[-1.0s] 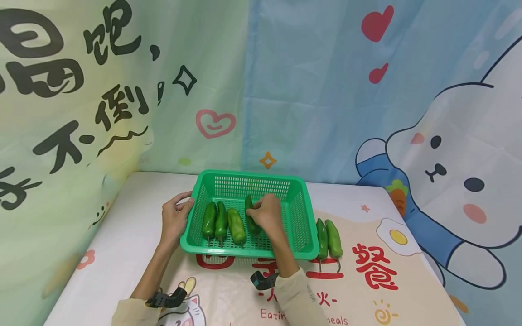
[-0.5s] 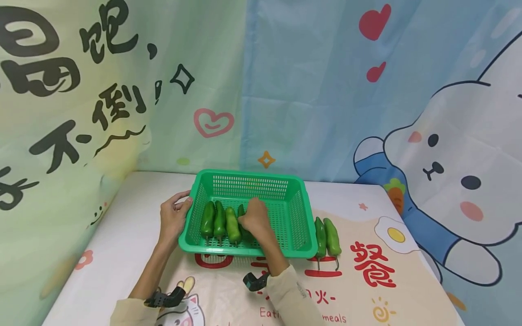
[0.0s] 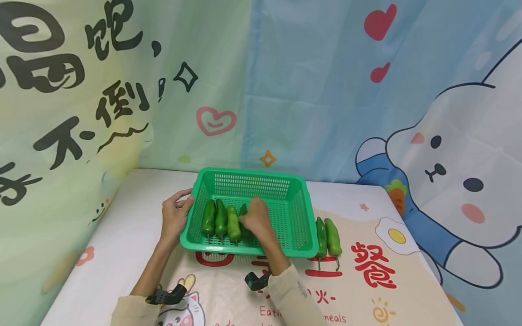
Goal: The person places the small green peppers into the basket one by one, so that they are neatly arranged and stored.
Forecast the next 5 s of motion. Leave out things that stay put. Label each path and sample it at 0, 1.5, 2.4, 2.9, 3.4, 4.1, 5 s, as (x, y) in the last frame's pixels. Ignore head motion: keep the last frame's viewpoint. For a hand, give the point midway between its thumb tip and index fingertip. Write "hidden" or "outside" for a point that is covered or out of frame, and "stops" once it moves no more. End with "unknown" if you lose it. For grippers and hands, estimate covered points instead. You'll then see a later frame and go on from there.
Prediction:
right hand: (253, 214) (279, 204) (307, 206) (324, 209) (339, 220) (341, 229) (343, 231)

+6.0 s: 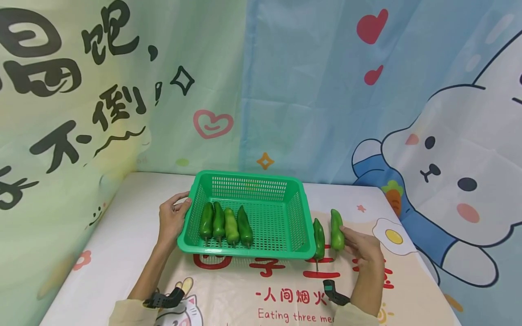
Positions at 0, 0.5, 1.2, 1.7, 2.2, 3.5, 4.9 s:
light green pepper: (337, 231) (335, 224) (330, 215) (315, 211) (305, 209) (269, 211) (254, 224)
right hand: (343, 226) (342, 220) (339, 212) (324, 207) (315, 205) (278, 207) (261, 218)

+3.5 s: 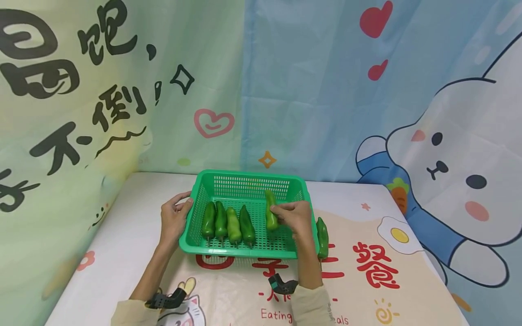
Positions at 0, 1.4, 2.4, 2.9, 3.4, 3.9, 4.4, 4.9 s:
light green pepper: (272, 211) (257, 224) stops
right hand: (281, 206) (264, 217) (267, 216) (274, 214) (288, 206) (309, 206) (336, 211) (339, 232)

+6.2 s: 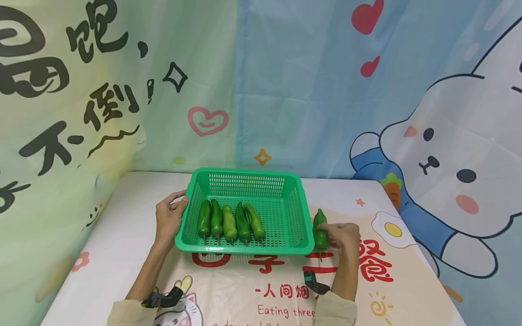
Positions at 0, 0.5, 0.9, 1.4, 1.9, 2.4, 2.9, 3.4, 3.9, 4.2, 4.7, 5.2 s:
dark green pepper with long stem: (321, 230) (328, 224) (327, 219) (317, 213) (304, 207) (286, 206) (274, 208) (271, 215) (267, 219) stops
right hand: (329, 226) (336, 218) (334, 213) (325, 206) (311, 202) (294, 201) (283, 203) (279, 210) (275, 211) stops

